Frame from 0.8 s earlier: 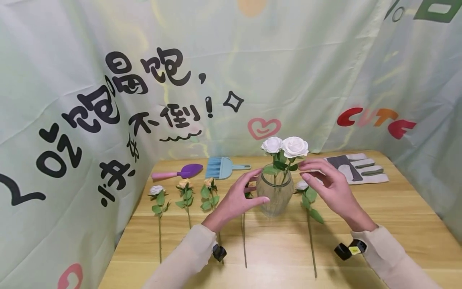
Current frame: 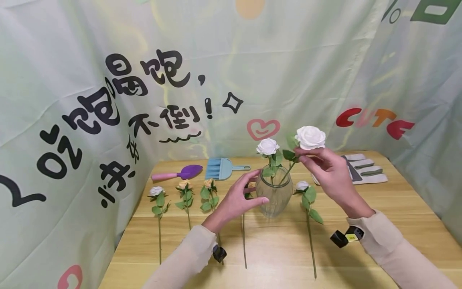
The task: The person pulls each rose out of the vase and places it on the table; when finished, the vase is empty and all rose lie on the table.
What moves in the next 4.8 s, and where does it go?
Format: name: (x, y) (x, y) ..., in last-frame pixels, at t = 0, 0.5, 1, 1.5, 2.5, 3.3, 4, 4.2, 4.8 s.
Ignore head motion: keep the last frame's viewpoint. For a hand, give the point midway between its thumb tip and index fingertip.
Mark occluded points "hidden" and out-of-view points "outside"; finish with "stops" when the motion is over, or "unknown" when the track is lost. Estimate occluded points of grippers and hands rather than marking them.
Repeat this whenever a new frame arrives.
white rose with green stem: (295, 161) (360, 127) (387, 164) (363, 204) (342, 214) stops
right hand: (304, 156) (376, 123) (397, 155) (366, 195) (345, 207) (339, 168) (288, 171) (282, 171) (281, 163)

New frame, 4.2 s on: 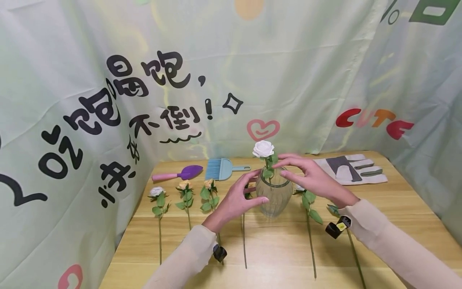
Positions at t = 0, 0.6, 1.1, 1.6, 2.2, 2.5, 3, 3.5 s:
white rose with green stem: (269, 169) (273, 166) (302, 141) (359, 117) (393, 155) (393, 180) (383, 203) (378, 212)
right hand: (281, 171) (281, 164) (313, 139) (370, 114) (403, 147) (398, 173) (384, 198) (377, 205)

